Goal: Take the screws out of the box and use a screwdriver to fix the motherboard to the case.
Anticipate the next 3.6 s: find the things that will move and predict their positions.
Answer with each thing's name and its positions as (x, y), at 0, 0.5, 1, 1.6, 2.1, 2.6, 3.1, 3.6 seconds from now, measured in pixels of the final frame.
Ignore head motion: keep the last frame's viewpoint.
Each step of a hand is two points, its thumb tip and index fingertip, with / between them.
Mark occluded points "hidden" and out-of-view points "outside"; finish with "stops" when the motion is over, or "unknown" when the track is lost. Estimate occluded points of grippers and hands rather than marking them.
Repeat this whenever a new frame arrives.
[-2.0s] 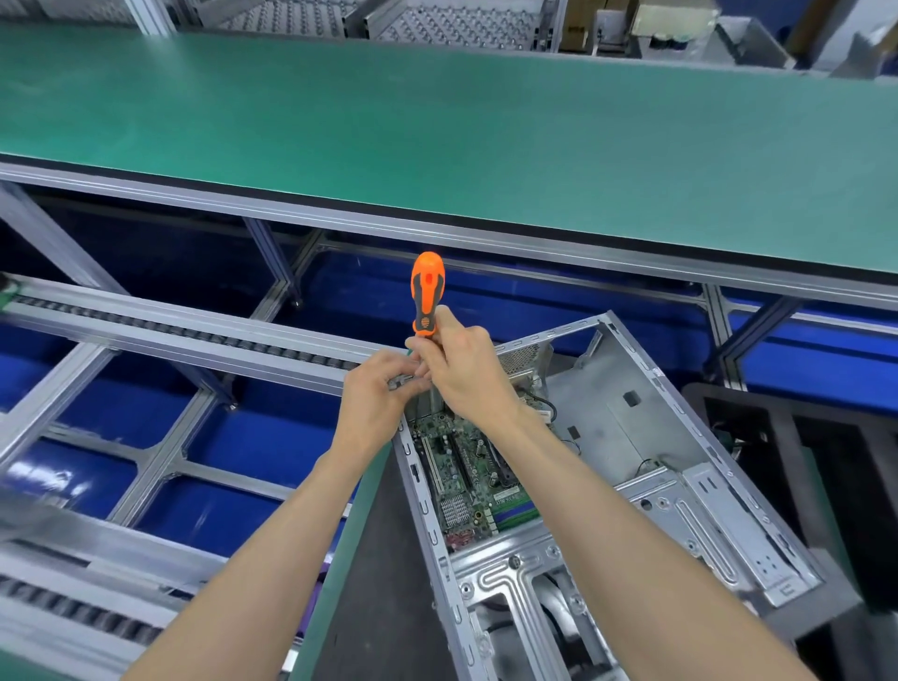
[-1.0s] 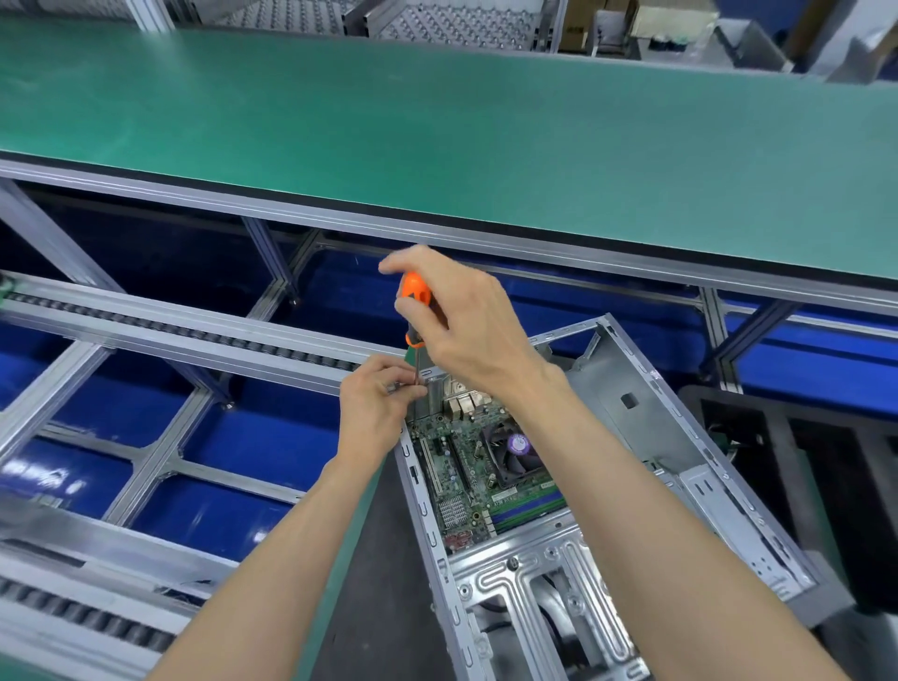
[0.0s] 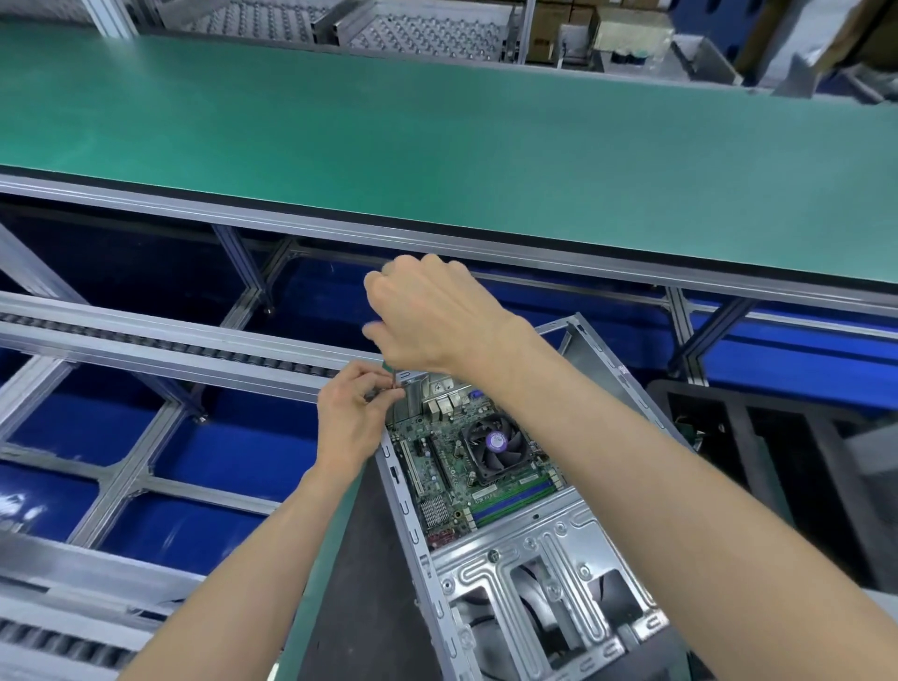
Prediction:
orange and black screwdriver: (393, 375) hidden hidden hidden (389, 369) (397, 359) (392, 309) (439, 314)
left hand: (399, 390)/(396, 390) (395, 392)/(391, 393) (393, 390)/(389, 393) (392, 389)/(387, 394) (393, 391)/(387, 393) (400, 388)/(395, 387) (402, 387)/(396, 387) (382, 378)/(395, 370)
right hand: (366, 315)/(387, 301) (377, 327)/(374, 305) (365, 310)/(367, 290) (360, 321)/(354, 299) (368, 305)/(377, 289) (375, 291)/(393, 282) (397, 315)/(388, 293) (441, 280)/(438, 254)

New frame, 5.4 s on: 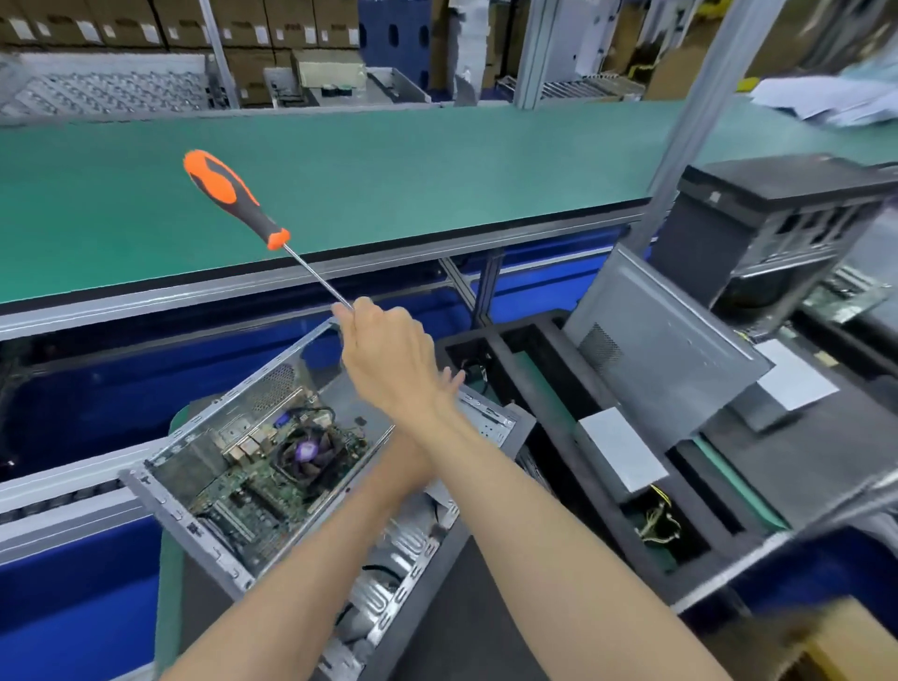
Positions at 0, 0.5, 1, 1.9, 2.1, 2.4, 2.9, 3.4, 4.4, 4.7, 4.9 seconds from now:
orange and black screwdriver: (278, 240) (374, 297) (478, 340) (564, 501) (567, 501) (576, 507) stops
clear plastic screw box: hidden (564, 556) (598, 568) (581, 541) (587, 542) (584, 543) (581, 542) (585, 540) (569, 563) stops
right hand: (342, 303)/(368, 338) (439, 336)/(448, 351) (527, 384)/(541, 400) (586, 581)/(563, 542) (582, 579)/(561, 548) (587, 577)/(568, 554) (572, 556)/(582, 563) (572, 576)/(561, 544) (579, 571)/(577, 565) stops

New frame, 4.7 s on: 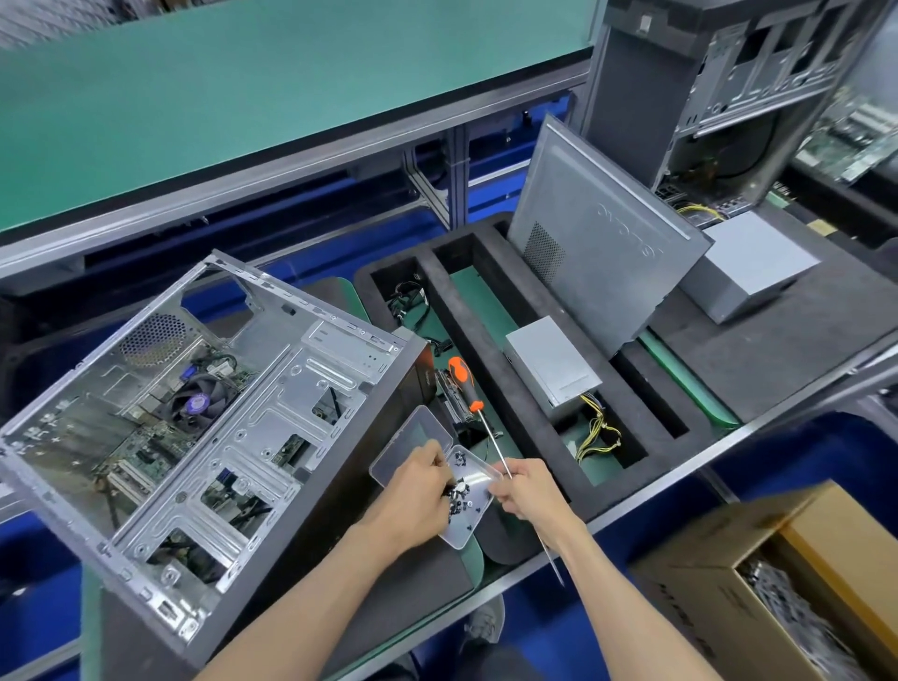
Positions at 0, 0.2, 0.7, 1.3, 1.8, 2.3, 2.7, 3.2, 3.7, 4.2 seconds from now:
orange and black screwdriver: (490, 433) (489, 432) (490, 433) (491, 432) (491, 431) (490, 432) (490, 432) (489, 431) (490, 422) (484, 184)
left hand: (441, 486)/(445, 486) (446, 486)/(452, 493) (452, 483)/(466, 486) (466, 486)/(466, 497) (464, 475)/(465, 478) (462, 463)/(464, 449) (441, 474)/(432, 479) (463, 482)/(455, 501) (466, 476)/(470, 492) (422, 403)/(429, 405)
right hand: (494, 492)/(490, 488) (493, 491)/(487, 486) (492, 489)/(486, 488) (492, 490)/(490, 491) (495, 489)/(490, 483) (494, 493)/(489, 489) (492, 493)/(491, 489) (497, 470)/(490, 483) (500, 452)/(502, 474) (466, 262)/(459, 273)

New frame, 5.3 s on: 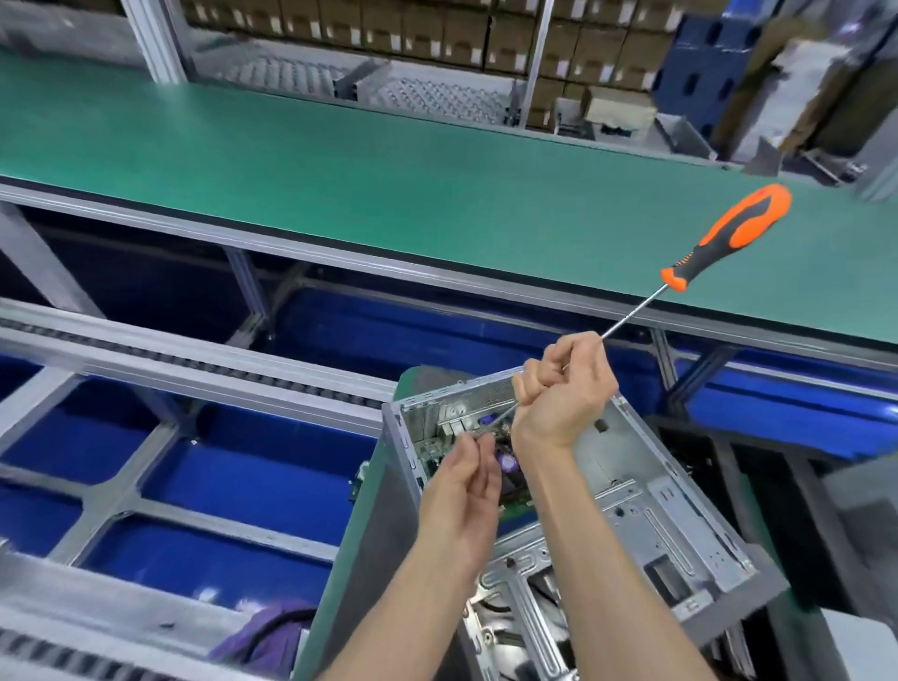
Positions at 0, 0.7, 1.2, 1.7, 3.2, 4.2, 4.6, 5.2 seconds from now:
orange and black screwdriver: (671, 284) (659, 252) (502, 304) (487, 312) (438, 336) (433, 332) (429, 333) (428, 340)
small screw: (473, 435) (464, 413) hidden hidden hidden hidden hidden hidden
left hand: (476, 444)/(479, 435) (449, 415)/(461, 394) (477, 421)/(472, 425) (451, 414)/(444, 416) (429, 406)/(426, 404) (425, 403)/(423, 400) (423, 407)/(425, 415) (422, 412)/(420, 413)
right hand: (575, 334)/(554, 362) (576, 307)/(555, 336) (479, 334)/(469, 347) (467, 307)/(467, 316) (422, 345)/(432, 352) (412, 344)/(434, 316) (428, 342)/(414, 313) (420, 337)/(435, 319)

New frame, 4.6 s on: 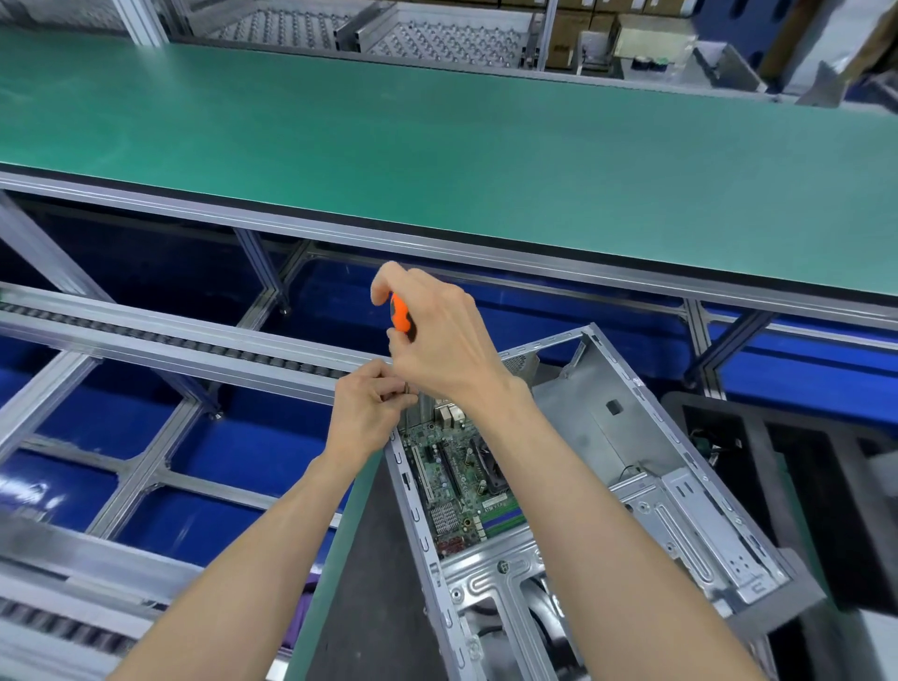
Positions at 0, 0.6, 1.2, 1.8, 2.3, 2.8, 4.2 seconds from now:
orange and black screwdriver: (401, 320) (402, 328) (410, 386) (411, 384) (411, 381) (414, 378) (409, 320)
right hand: (402, 330)/(382, 298) (393, 325)/(408, 304) (391, 317)/(414, 306) (395, 315)/(415, 305) (404, 324)/(407, 308) (405, 319)/(422, 306) (413, 328)/(407, 311)

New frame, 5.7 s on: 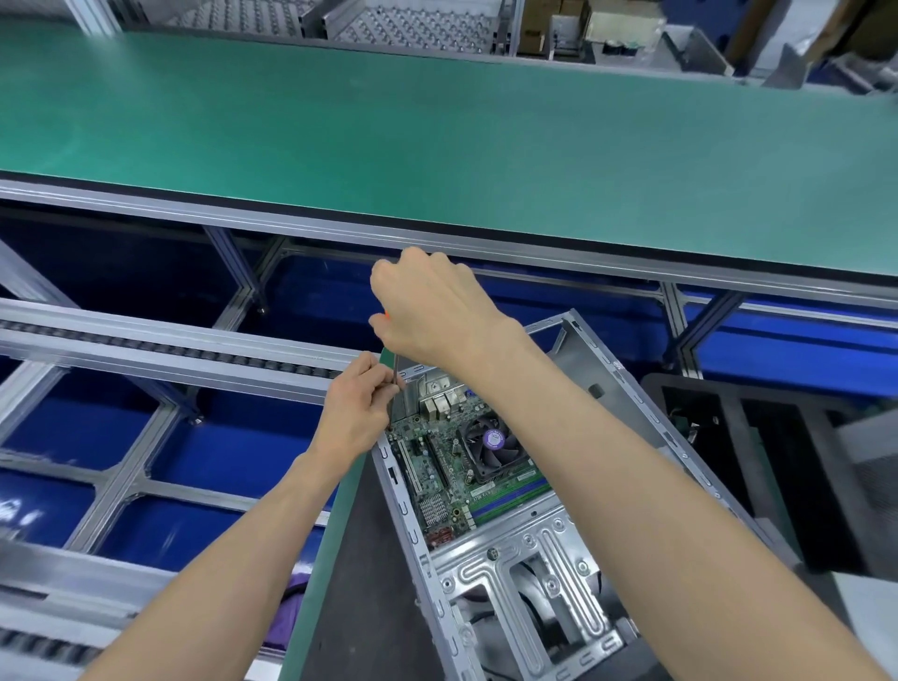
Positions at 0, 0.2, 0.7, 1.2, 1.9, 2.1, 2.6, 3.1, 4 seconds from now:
orange and black screwdriver: (394, 365) (382, 314) (392, 363) (384, 314) (393, 310) (405, 308) (486, 295) (528, 278) (539, 275)
left hand: (386, 383)/(393, 391) (379, 383)/(386, 392) (381, 383)/(386, 395) (380, 383)/(386, 394) (389, 384)/(395, 391) (395, 382)/(405, 384) (389, 407)/(400, 383) (451, 420)/(430, 420) (423, 392)/(425, 400)
right hand: (386, 305)/(397, 292) (387, 321)/(379, 298) (368, 297)/(383, 282) (389, 321)/(383, 300) (393, 317)/(391, 290) (403, 317)/(401, 289) (482, 248)/(497, 223) (526, 221)/(550, 196) (539, 220)/(561, 195)

